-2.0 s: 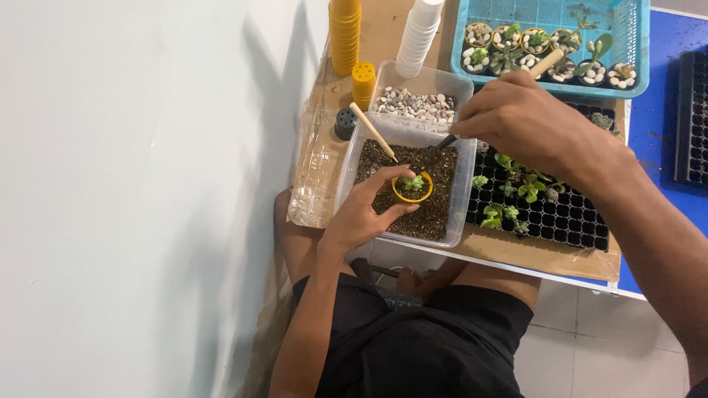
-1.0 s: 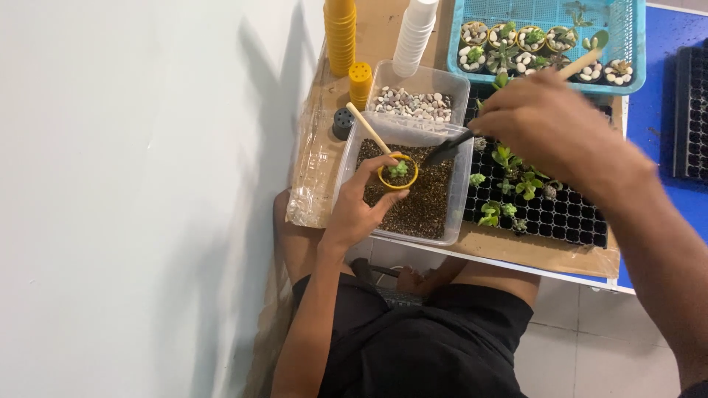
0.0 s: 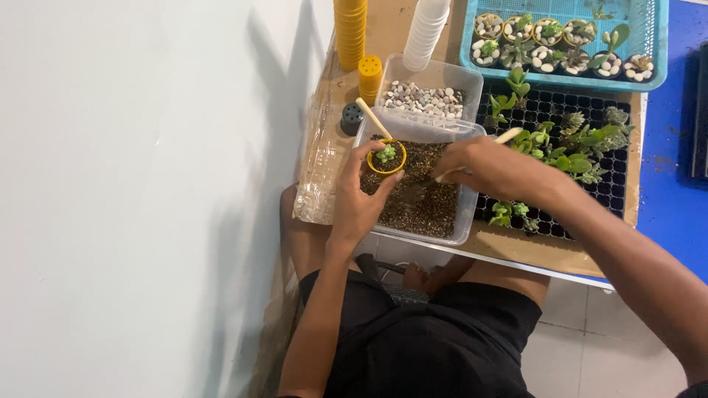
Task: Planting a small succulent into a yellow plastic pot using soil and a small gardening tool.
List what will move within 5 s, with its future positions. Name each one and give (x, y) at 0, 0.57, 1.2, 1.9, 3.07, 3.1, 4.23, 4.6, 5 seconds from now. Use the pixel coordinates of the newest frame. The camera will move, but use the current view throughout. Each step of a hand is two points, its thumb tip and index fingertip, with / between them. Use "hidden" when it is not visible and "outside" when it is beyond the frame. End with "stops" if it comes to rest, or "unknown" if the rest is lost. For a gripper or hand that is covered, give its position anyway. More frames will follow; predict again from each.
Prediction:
small yellow pot with succulent: (386, 157) (390, 160) (412, 152) (417, 154) (402, 165) (400, 165) (395, 157) stops
small black trowel with wooden handle: (465, 166) (505, 157) (510, 158) (513, 173) (458, 232) (458, 235) (450, 225) (457, 237) (478, 232)
left hand: (402, 174)/(384, 145) (406, 183)/(371, 138) (427, 172)/(395, 124) (433, 172)/(398, 125) (418, 182)/(389, 147) (417, 180)/(389, 145) (414, 174)/(382, 138) (413, 177)/(380, 134) (413, 178)/(395, 135)
right hand: (447, 178)/(436, 179) (484, 172)/(474, 162) (491, 162)/(488, 156) (492, 174)/(488, 163) (457, 243)/(457, 228) (456, 241)/(457, 225) (446, 240)/(445, 229) (453, 240)/(450, 228) (473, 236)/(465, 211)

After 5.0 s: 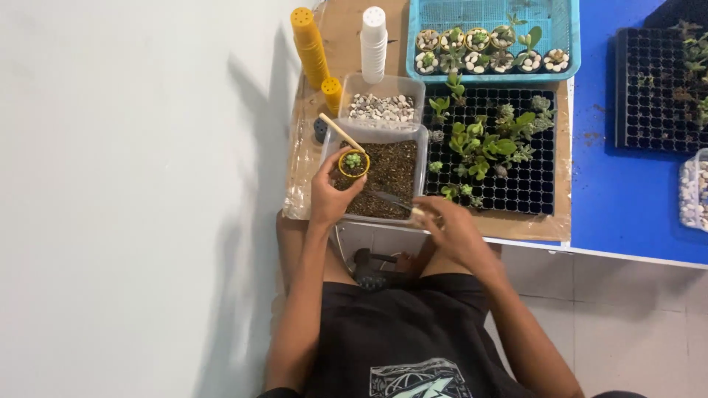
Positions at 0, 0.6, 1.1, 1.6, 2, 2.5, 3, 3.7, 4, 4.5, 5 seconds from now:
small black trowel with wooden handle: (426, 216) (403, 167) (411, 160) (444, 135) (455, 130) (392, 179) (446, 147) (441, 141) (394, 181) (441, 142) (445, 128)
left hand: (369, 179)/(351, 148) (363, 176)/(343, 144) (363, 170)/(340, 142) (370, 170)/(349, 147) (368, 170)/(352, 148) (361, 164)/(339, 141) (365, 163)/(344, 150) (370, 165)/(351, 145) (363, 164)/(343, 143) (367, 163)/(344, 151) (372, 170)/(357, 150)
right hand: (422, 219)/(414, 200) (399, 174)/(400, 176) (393, 168)/(389, 171) (425, 146)/(418, 144) (439, 137)/(442, 139) (379, 186)/(375, 188) (429, 156)/(422, 154) (435, 140)/(439, 144) (380, 189)/(377, 189) (424, 154)/(418, 151) (422, 142)/(422, 138)

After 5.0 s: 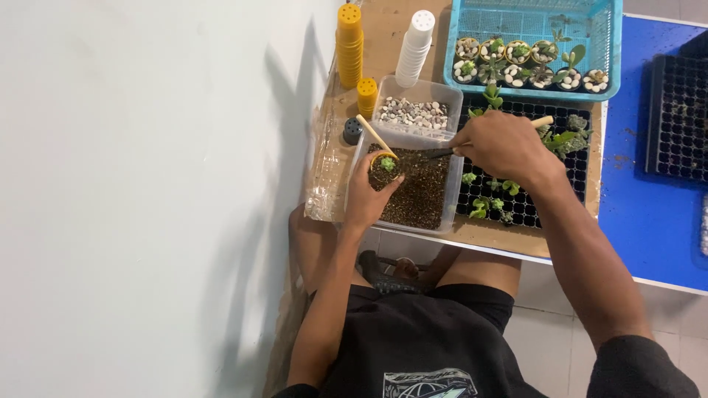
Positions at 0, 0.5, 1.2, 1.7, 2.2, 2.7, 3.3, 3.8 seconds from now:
small black trowel with wooden handle: (485, 140) (419, 179) (481, 138) (476, 137) (481, 134) (417, 181) (490, 144) (471, 145)
left hand: (403, 176)/(387, 153) (400, 172)/(383, 146) (403, 172)/(375, 145) (401, 176)/(385, 151) (400, 176)/(384, 150) (399, 180)/(389, 153) (409, 175)/(378, 155) (410, 182)/(390, 160)
right hand: (460, 152)/(458, 148) (409, 184)/(411, 184) (463, 148)/(455, 146) (459, 147)/(456, 142) (461, 144)/(456, 142) (401, 188)/(404, 188) (473, 152)/(465, 149) (453, 154)/(458, 153)

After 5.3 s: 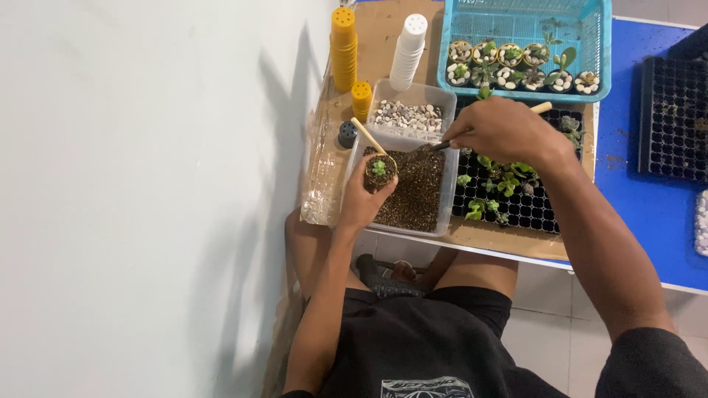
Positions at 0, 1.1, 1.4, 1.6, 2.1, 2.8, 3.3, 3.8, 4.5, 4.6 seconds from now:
small black trowel with wooden handle: (476, 133) (422, 170) (462, 147) (486, 132) (482, 134) (437, 176) (473, 136) (464, 128) (470, 122) (457, 143)
right hand: (454, 143)/(450, 142) (408, 182)/(407, 184) (447, 157)/(440, 158) (466, 141)/(462, 140) (464, 148)/(472, 148) (428, 195)/(424, 197) (457, 153)/(451, 153) (447, 145)/(441, 143) (462, 129)/(465, 133) (455, 145)/(455, 147)

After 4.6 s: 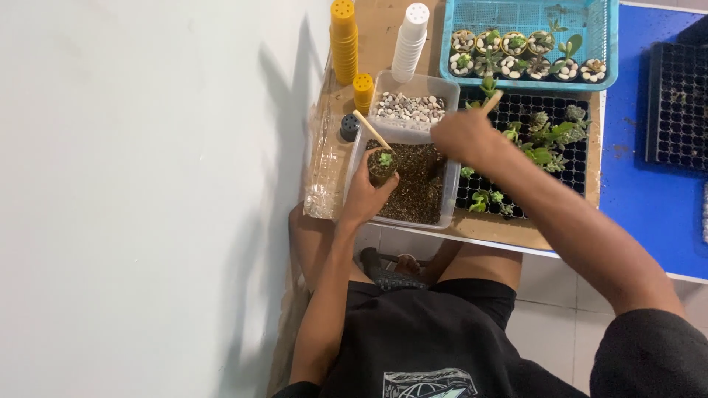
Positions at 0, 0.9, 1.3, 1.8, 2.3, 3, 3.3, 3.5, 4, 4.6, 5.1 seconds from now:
small yellow pot with succulent: (383, 164) (389, 168) (393, 171) (394, 171) (388, 169) (382, 165) (381, 163) (388, 168) (392, 171) (397, 175) (385, 167)
small black trowel with wooden handle: (461, 138) (482, 128) (468, 126) (473, 114) (469, 127) (442, 159) (477, 121) (472, 118) (457, 120) (453, 111) (446, 156)
left hand: (397, 173)/(389, 151) (406, 174)/(393, 152) (410, 182)/(396, 157) (407, 187)/(394, 154) (402, 181)/(392, 155) (402, 166)/(383, 149) (400, 173)/(386, 151) (402, 182)/(392, 158) (405, 185)/(394, 155) (407, 194)/(400, 159) (408, 172)/(383, 153)
right hand: (459, 140)/(459, 142) (464, 143)/(457, 143) (451, 147)/(443, 148) (456, 131)/(454, 132) (459, 142)/(462, 142) (429, 171)/(423, 172) (458, 140)/(453, 140) (454, 137)/(447, 137) (443, 147)/(435, 148) (445, 130)/(441, 131) (450, 164)/(452, 168)

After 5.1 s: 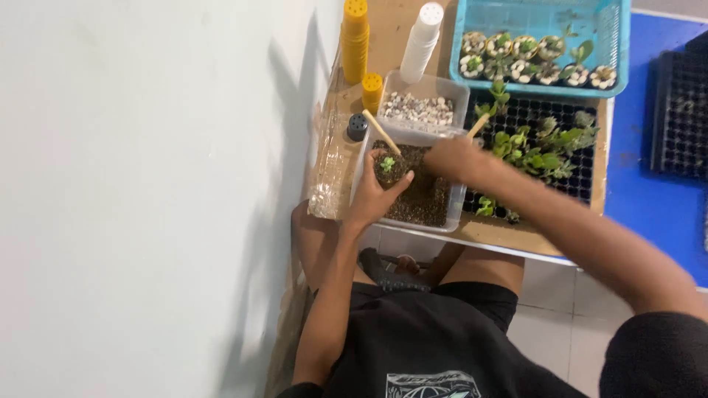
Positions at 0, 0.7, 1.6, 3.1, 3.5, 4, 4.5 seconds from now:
small black trowel with wooden handle: (449, 157) (467, 159) (465, 133) (452, 232) (445, 243) (437, 245) (439, 240)
left hand: (413, 173)/(387, 153) (410, 176)/(389, 148) (405, 188)/(397, 157) (404, 180)/(382, 157) (409, 192)/(390, 163) stops
right hand: (453, 165)/(455, 169) (451, 171)/(444, 174) (450, 148)/(445, 155) (449, 236)/(447, 232) (443, 250)/(445, 242) (435, 246)/(432, 239) (442, 236)/(436, 228)

